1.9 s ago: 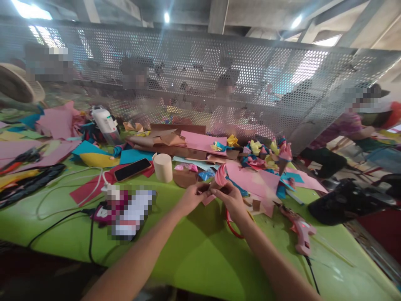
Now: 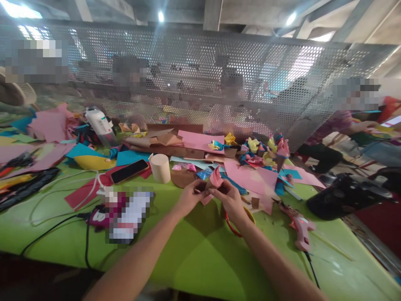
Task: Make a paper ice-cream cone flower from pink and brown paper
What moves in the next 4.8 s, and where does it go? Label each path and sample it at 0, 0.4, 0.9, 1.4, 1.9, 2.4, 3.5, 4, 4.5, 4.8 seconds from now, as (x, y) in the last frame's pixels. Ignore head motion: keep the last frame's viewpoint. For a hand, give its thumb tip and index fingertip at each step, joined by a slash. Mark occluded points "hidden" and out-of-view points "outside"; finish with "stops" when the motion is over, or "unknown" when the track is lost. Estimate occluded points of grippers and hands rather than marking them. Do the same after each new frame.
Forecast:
left hand: (213, 191)/(210, 188) (213, 191)/(211, 185) (209, 187)/(208, 179) (208, 186)/(208, 184) (207, 187)/(207, 186) (207, 187)/(208, 185) stops
right hand: (210, 189)/(214, 186) (209, 190)/(213, 185) (211, 188)/(214, 185) (207, 193)/(211, 189) (207, 193)/(211, 189) (208, 193)/(211, 187) (209, 198)/(208, 188) (207, 194)/(208, 186) stops

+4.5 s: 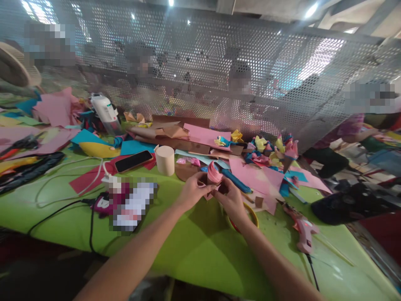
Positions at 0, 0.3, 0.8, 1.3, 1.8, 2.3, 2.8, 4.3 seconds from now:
pink and brown paper ice-cream cone: (214, 177) (215, 177) (211, 173) (210, 172) (202, 166) (199, 166) (200, 165) (213, 179)
left hand: (218, 186)/(214, 181) (219, 188)/(214, 178) (215, 184)/(211, 177) (216, 184)/(212, 177) (209, 175)/(208, 172) (206, 173)/(205, 168) (204, 174)/(207, 169) (213, 192)/(212, 184)
right hand: (212, 190)/(213, 181) (212, 189)/(214, 182) (213, 187)/(214, 178) (208, 191)/(209, 186) (207, 193)/(207, 196) (208, 189)/(207, 191) (211, 189)/(208, 195) (209, 189)/(213, 181)

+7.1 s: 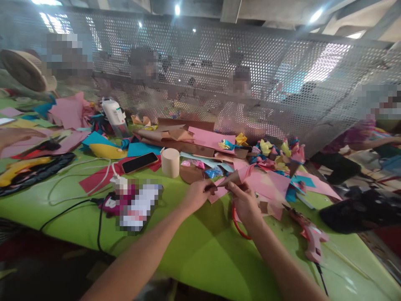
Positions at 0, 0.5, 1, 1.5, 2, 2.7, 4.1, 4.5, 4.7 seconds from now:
pink and brown paper ice-cream cone: (235, 177) (232, 179) (228, 177) (227, 181) (223, 179) stops
left hand: (215, 189)/(217, 191) (222, 188)/(224, 187) (222, 188)/(221, 187) (223, 192)/(224, 183) (224, 190)/(223, 183) (223, 189)/(220, 182) (223, 193)/(219, 185) (221, 194)/(219, 186) (221, 195)/(219, 187)
right hand: (228, 184)/(230, 183) (223, 187)/(226, 185) (223, 187)/(224, 185) (221, 190)/(225, 184) (221, 189)/(223, 181) (220, 188)/(221, 183) stops

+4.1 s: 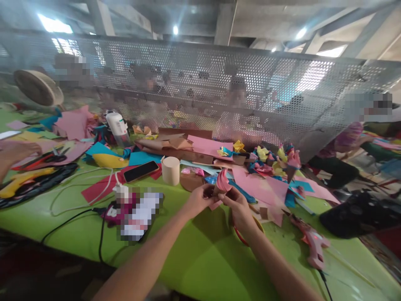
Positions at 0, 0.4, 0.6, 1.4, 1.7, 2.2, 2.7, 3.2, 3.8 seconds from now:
left hand: (224, 199)/(220, 192) (222, 201)/(219, 192) (222, 202)/(219, 193) (223, 201)/(218, 200) stops

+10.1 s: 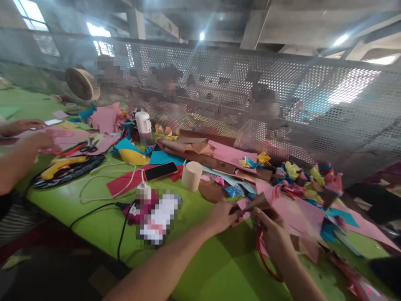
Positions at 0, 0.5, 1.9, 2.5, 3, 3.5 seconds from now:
pink and brown paper ice-cream cone: (263, 200) (265, 201) (253, 197) (259, 205) (255, 201) (252, 204)
left hand: (244, 213)/(242, 218) (244, 214)/(241, 220) (246, 211)/(246, 206) (250, 219)/(249, 215) (252, 218)/(252, 212) (247, 222)/(249, 219)
right hand: (253, 209)/(254, 207) (254, 209)/(255, 208) (253, 206)/(255, 198) (276, 202)/(274, 204) (275, 205)/(273, 204) (271, 216)/(267, 208)

